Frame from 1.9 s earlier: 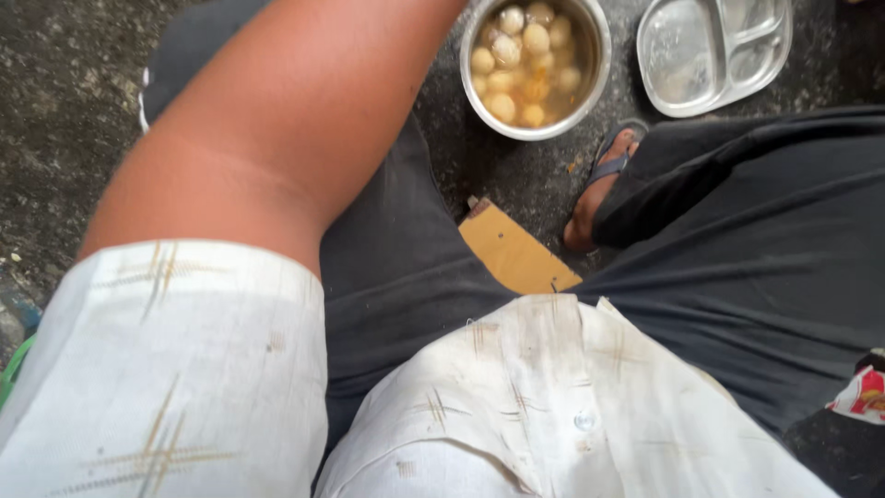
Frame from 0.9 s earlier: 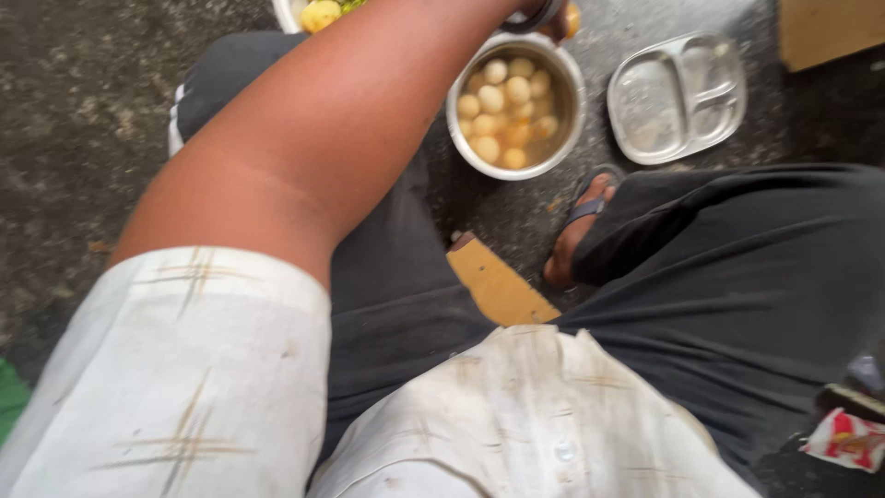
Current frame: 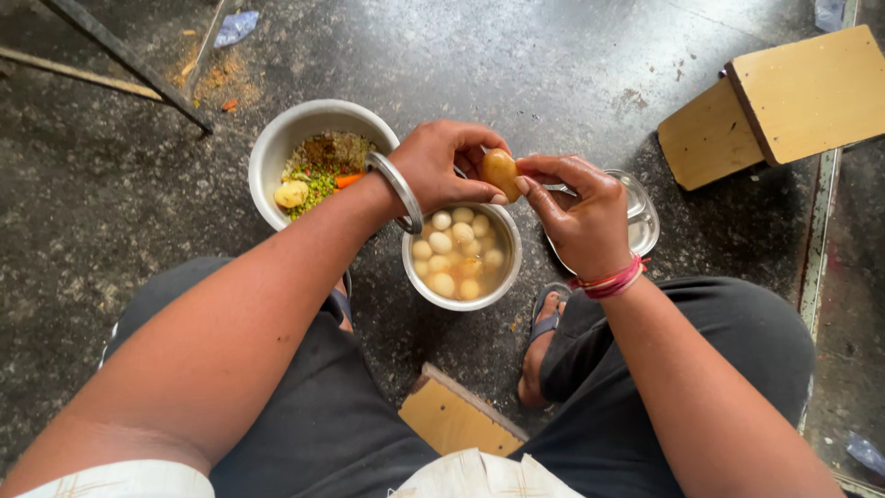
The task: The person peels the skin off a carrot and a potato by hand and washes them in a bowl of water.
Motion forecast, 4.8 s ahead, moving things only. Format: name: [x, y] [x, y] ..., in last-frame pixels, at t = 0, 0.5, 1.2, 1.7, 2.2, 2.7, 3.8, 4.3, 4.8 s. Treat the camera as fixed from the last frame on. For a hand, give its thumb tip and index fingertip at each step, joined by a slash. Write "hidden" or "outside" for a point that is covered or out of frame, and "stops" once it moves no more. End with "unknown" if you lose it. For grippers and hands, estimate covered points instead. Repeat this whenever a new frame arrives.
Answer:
small boiled potato: [501, 174] [512, 161] [512, 166] [502, 173] [503, 181] [488, 169] [498, 167] [501, 159] [476, 162]
left hand: [499, 198]/[505, 159] [506, 178]/[522, 153] [511, 188]/[512, 160] [501, 192]/[504, 170] [493, 189]/[509, 170] [505, 218]/[510, 157] [502, 194]/[513, 136] [500, 195]/[520, 132] [491, 200]/[491, 137]
right hand: [521, 184]/[522, 165] [528, 176]/[530, 158] [526, 181]/[532, 174] [519, 185]/[524, 173] [547, 169]/[550, 165] [513, 185]/[506, 171] [520, 172]/[526, 170] [560, 150]/[564, 155] [535, 166]/[537, 167]

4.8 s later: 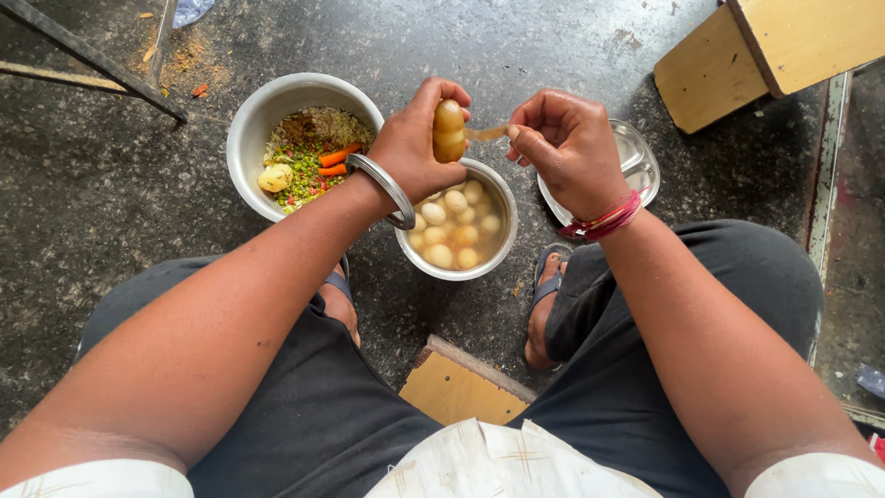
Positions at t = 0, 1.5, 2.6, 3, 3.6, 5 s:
small boiled potato: [448, 131] [448, 114] [456, 132] [464, 136] [469, 137] [453, 148]
left hand: [469, 171]/[462, 103] [452, 143]/[453, 81] [483, 163]/[453, 96] [478, 158]/[480, 109] [472, 165]/[490, 111] [474, 171]/[460, 124]
right hand: [510, 131]/[513, 132] [531, 116]/[530, 119] [490, 151]/[488, 133] [483, 149]/[488, 126] [502, 128]/[498, 120] [472, 163]/[472, 142]

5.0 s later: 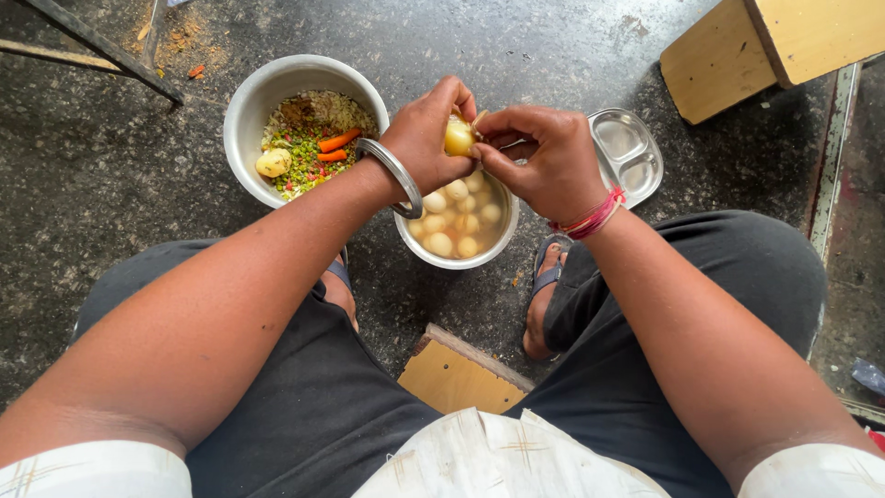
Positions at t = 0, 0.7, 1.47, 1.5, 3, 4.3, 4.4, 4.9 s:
left hand: [479, 159]/[465, 111] [480, 164]/[470, 111] [483, 177]/[471, 124] [480, 174]/[471, 120] [466, 170]/[465, 153] [468, 176]/[477, 153] [467, 178]/[477, 152] [461, 168]/[473, 141]
right hand: [477, 150]/[478, 128] [474, 151]/[474, 125] [511, 130]/[497, 128] [507, 134]/[494, 132] [480, 147]/[478, 112] [486, 137]/[484, 122] [491, 136]/[487, 122] [501, 126]/[492, 111]

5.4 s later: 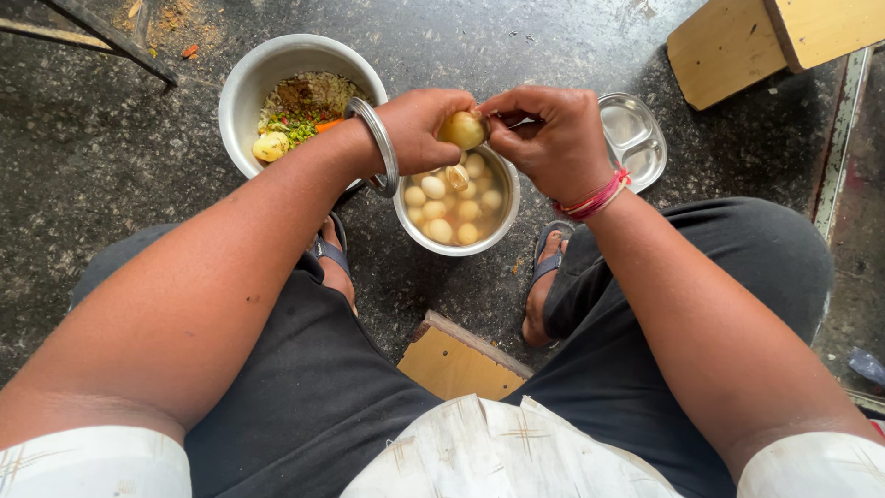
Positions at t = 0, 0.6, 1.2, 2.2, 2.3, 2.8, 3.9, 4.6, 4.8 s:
small boiled potato: [462, 130] [461, 125] [455, 127] [454, 143] [454, 144] [460, 142] [455, 135] [454, 119] [456, 113]
left hand: [457, 155]/[473, 126] [468, 154]/[474, 124] [456, 152]/[465, 114] [443, 162]/[467, 138] [442, 163]/[471, 138] [450, 164]/[470, 136] [452, 151]/[465, 109] [455, 148]/[456, 98] [461, 156]/[454, 93]
right hand: [488, 123]/[483, 111] [481, 132]/[477, 107] [491, 128]/[478, 110] [478, 148]/[469, 129] [475, 142]/[469, 127] [497, 113]/[492, 105] [486, 116]/[475, 109] [513, 94]/[504, 100] [530, 81]/[511, 91]

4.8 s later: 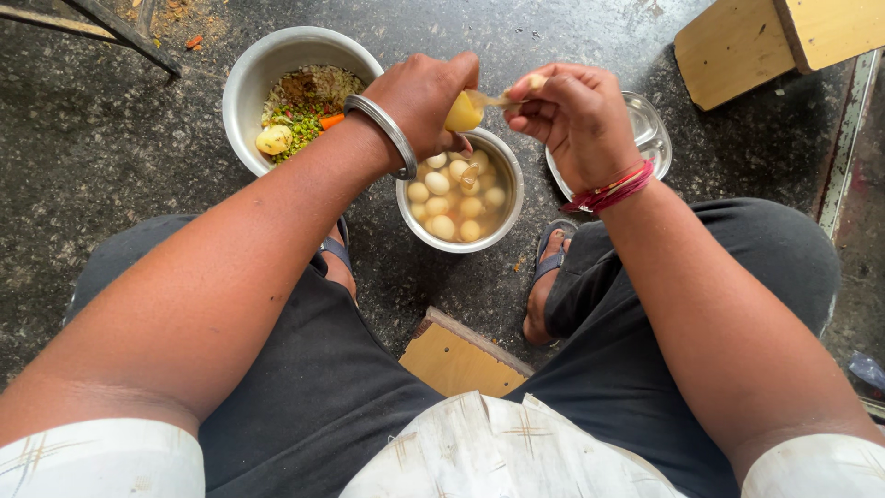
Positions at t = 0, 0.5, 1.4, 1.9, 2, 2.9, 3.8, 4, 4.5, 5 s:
small boiled potato: [465, 111] [454, 103] [423, 140] [420, 144] [418, 147] [420, 148] [454, 201] [452, 197] [449, 188] [400, 175]
left hand: [469, 154]/[463, 90] [451, 126]/[457, 89] [433, 155]/[441, 115] [427, 159]/[433, 128] [423, 159]/[432, 129] [423, 161]/[431, 131] [441, 158]/[428, 127] [430, 154]/[412, 124] [409, 141]/[399, 88] [416, 119]/[393, 84]
right hand: [542, 79]/[522, 90] [527, 101]/[517, 113] [472, 185]/[467, 187] [483, 171]/[464, 161] [477, 169]/[464, 158] [467, 158]/[473, 164] [450, 206]/[447, 194] [459, 218]/[464, 197] [478, 165]/[461, 174] [410, 144]/[409, 132]

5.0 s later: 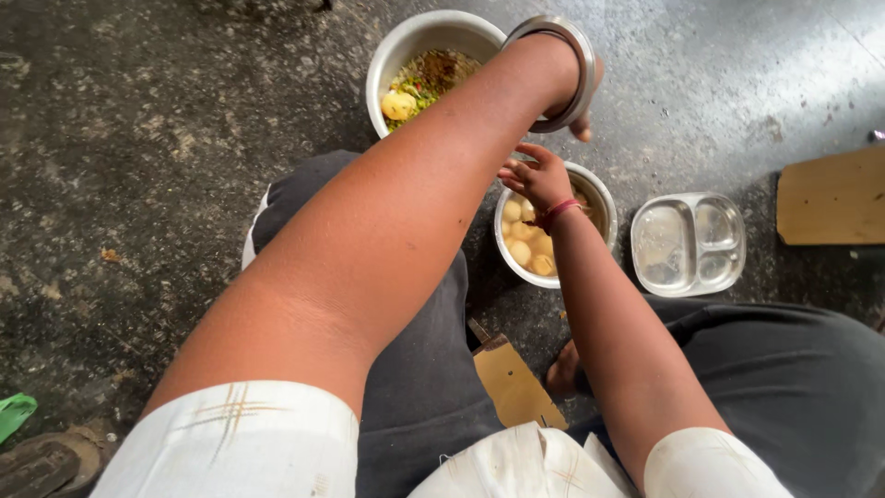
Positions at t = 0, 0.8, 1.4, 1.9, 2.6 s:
small boiled potato: [508, 188] [438, 129] stops
left hand: [577, 143]/[560, 101] [595, 194]/[580, 163] stops
right hand: [513, 162]/[513, 149] [519, 251]/[537, 232] [531, 239]/[528, 226] [530, 251]/[537, 244] [523, 233]/[536, 230]

